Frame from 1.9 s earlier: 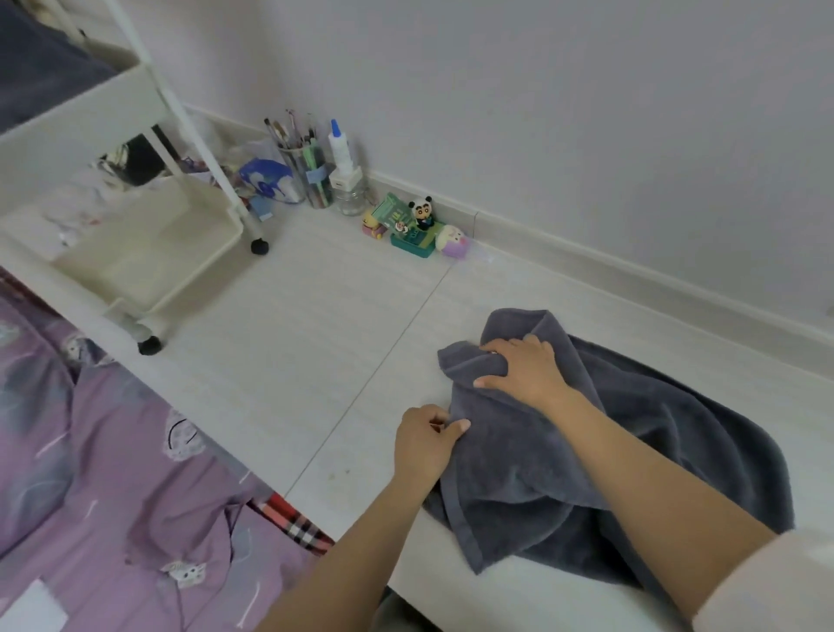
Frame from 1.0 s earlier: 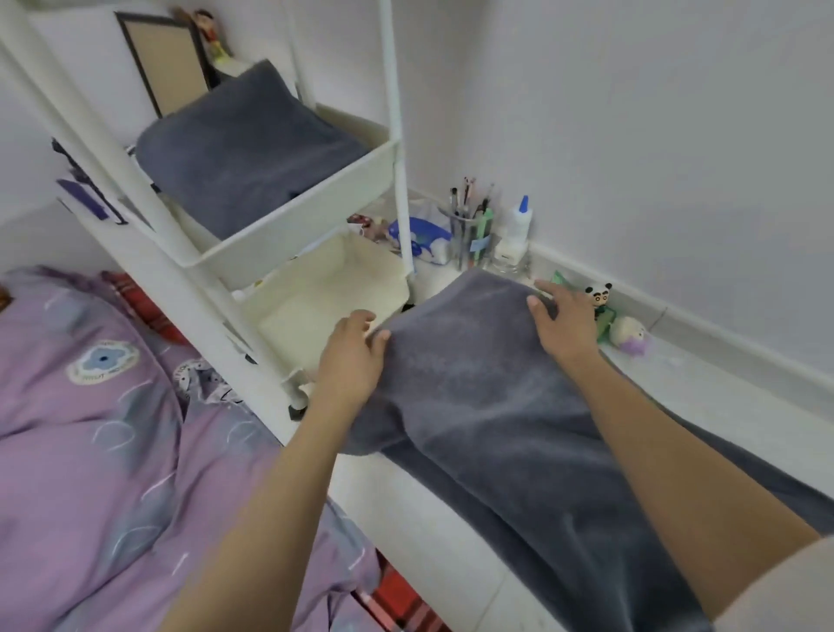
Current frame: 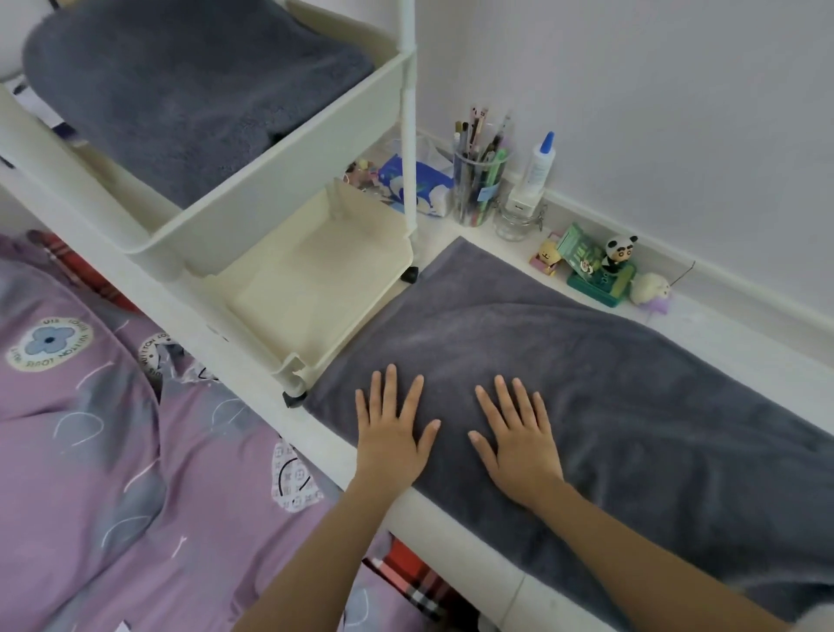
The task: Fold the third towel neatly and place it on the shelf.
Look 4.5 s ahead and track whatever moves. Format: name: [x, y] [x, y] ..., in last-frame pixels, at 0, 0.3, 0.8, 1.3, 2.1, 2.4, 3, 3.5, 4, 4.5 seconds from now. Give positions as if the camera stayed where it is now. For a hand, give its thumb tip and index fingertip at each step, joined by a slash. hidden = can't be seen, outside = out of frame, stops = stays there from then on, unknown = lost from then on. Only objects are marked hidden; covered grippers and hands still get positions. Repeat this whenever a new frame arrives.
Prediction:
gray towel: [612, 450] [621, 470] [637, 487] [668, 518] [745, 586] [781, 615] outside outside outside outside
left hand: [433, 411]/[410, 386] [437, 431]/[417, 401] [461, 436]/[435, 410] [651, 544]/[655, 484] outside outside outside outside outside outside
right hand: [474, 420]/[485, 390] [492, 458]/[501, 420] [528, 485]/[534, 451] outside/[767, 584] outside outside outside outside outside outside

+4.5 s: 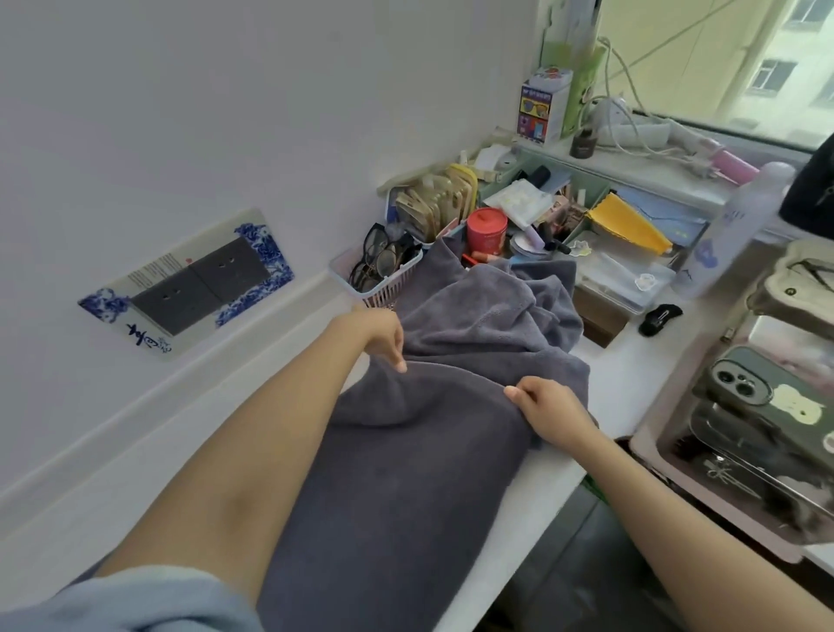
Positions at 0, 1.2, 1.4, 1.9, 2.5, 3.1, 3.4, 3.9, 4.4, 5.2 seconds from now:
gray towel: [358, 515] [269, 605] outside outside outside outside outside outside outside outside
left hand: [410, 367]/[395, 359] [323, 334]/[318, 345] [198, 391]/[200, 400] outside outside outside outside outside outside outside
right hand: [505, 382]/[514, 407] [399, 427]/[414, 456] [275, 505]/[307, 528] outside outside outside outside outside outside outside

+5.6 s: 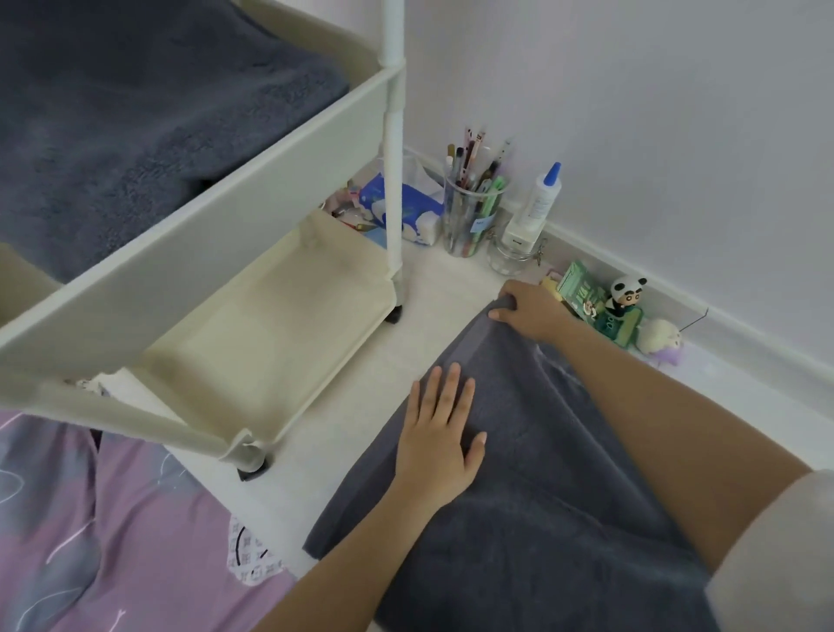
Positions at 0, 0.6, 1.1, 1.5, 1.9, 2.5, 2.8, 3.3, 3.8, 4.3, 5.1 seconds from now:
gray towel: [547, 508] [545, 506] [581, 509] [590, 534] [580, 541] [610, 567] [616, 565] [628, 574] [649, 593] [622, 573] [644, 585]
left hand: [480, 428]/[466, 379] [499, 399]/[485, 360] [530, 367]/[512, 324] [584, 403]/[575, 353] [638, 447]/[636, 398] [757, 570]/[746, 501] [772, 588]/[754, 514] [813, 620]/[791, 544] outside/[827, 588] outside/[822, 585] outside/[815, 625]
right hand: [489, 311]/[502, 309] [497, 299]/[507, 302] [579, 364]/[606, 376] [662, 428]/[697, 452] [771, 495]/[786, 505] outside outside outside outside outside outside

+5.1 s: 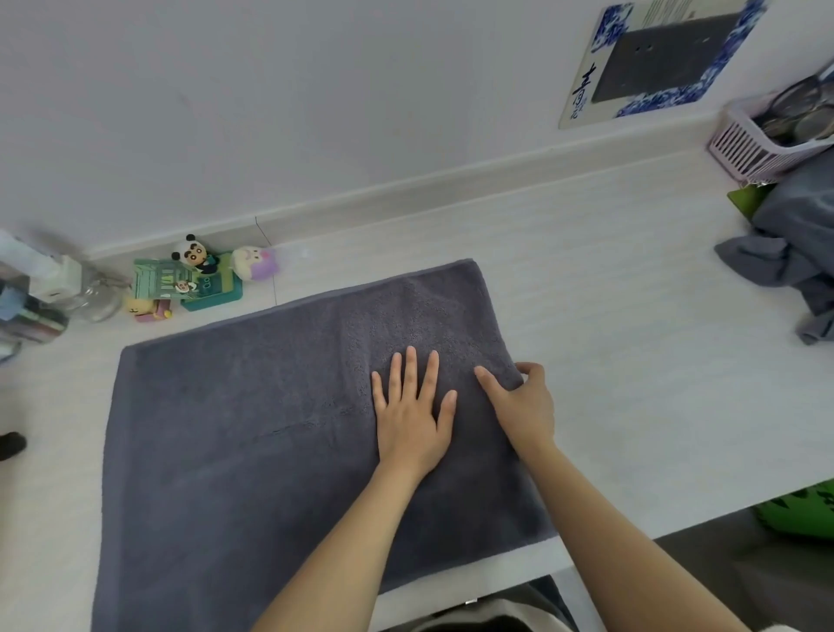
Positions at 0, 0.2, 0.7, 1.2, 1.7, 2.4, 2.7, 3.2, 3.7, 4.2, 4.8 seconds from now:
gray towel: [319, 437] [322, 434] [324, 433] [324, 435] [330, 429] [393, 424] [456, 390] [509, 375] [525, 382] [515, 392] [520, 399]
left hand: [448, 388]/[429, 352] [453, 395]/[433, 353] [452, 443]/[438, 394] [449, 450]/[440, 402] [492, 454]/[480, 405] [468, 392]/[462, 346] [457, 359]/[452, 322] [466, 407]/[431, 359] [466, 537]/[462, 510] [465, 561]/[465, 526] [452, 537]/[439, 528]
right hand: [485, 363]/[515, 365] [507, 370]/[532, 378] [493, 418]/[498, 422] [513, 411]/[534, 406] [548, 423]/[577, 447] [533, 443]/[542, 410] [589, 349]/[591, 313] [575, 378]/[571, 330] [527, 554]/[517, 527] [508, 552]/[511, 543] [542, 536]/[548, 549]

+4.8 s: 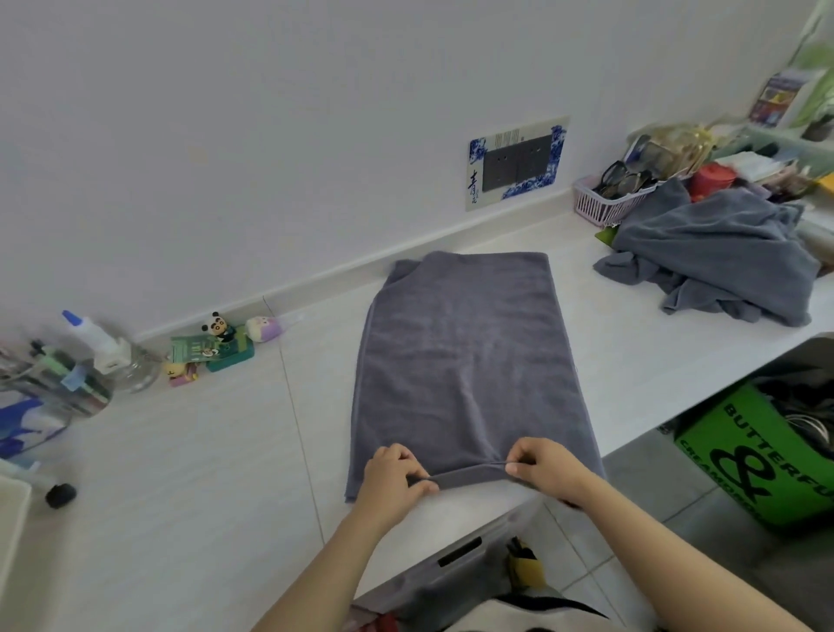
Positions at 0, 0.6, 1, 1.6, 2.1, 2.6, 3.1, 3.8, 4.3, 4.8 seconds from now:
gray towel: [467, 365] [484, 359] [486, 357] [489, 352] [485, 349] [482, 348] [483, 347] [485, 368] [472, 391] [466, 378]
left hand: [438, 481]/[428, 481] [429, 355]/[417, 364] [425, 358]/[413, 364] [423, 338]/[416, 349] [422, 339]/[415, 348] [492, 386]/[483, 364] [451, 412]/[446, 391] [429, 445]/[433, 445] [414, 405]/[411, 412] [414, 340]/[395, 354]
right hand: [505, 465]/[510, 471] [514, 360]/[525, 365] [524, 357]/[532, 354] [525, 333]/[532, 339] [523, 332]/[538, 337] [506, 361]/[501, 358] [543, 368]/[536, 367] [548, 432]/[545, 426] [540, 383]/[554, 391] [479, 329]/[490, 331]

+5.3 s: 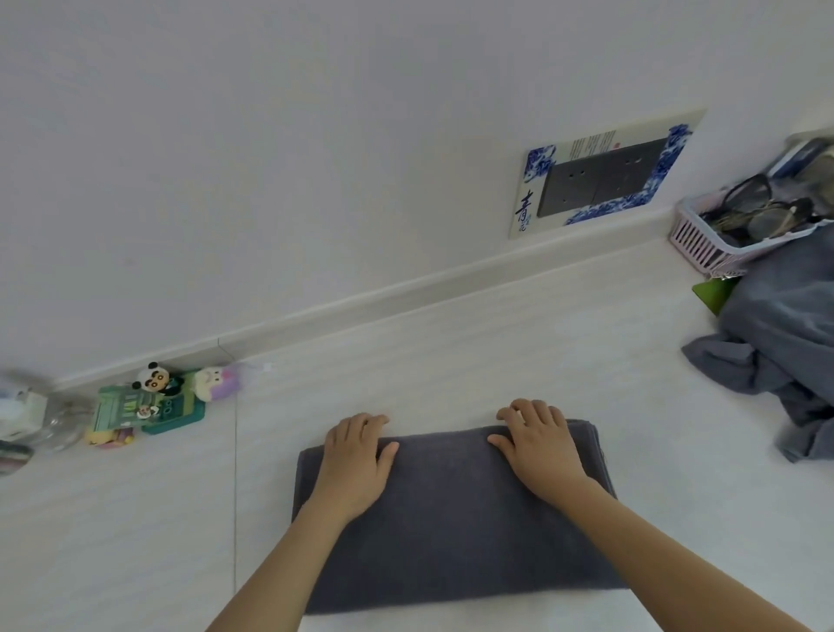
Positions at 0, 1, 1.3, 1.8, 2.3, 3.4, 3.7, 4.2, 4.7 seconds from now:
gray towel: [456, 511] [459, 421] [466, 478] [464, 478] [466, 488] [468, 482] [470, 486] [497, 482] [562, 481]
left hand: [394, 439]/[385, 420] [378, 433]/[366, 444] [401, 515]/[385, 542] [464, 489]/[462, 445] [480, 482]/[469, 426] [354, 469]/[330, 443] [366, 464]/[338, 472] [437, 426]/[405, 419] [595, 434]/[550, 397]
right hand: [491, 429]/[502, 426] [524, 408]/[532, 425] [537, 480]/[550, 501] [510, 518]/[511, 506] [516, 535]/[513, 532] [487, 435]/[496, 397] [449, 448]/[451, 417] [466, 426]/[440, 413] [661, 449]/[605, 450]

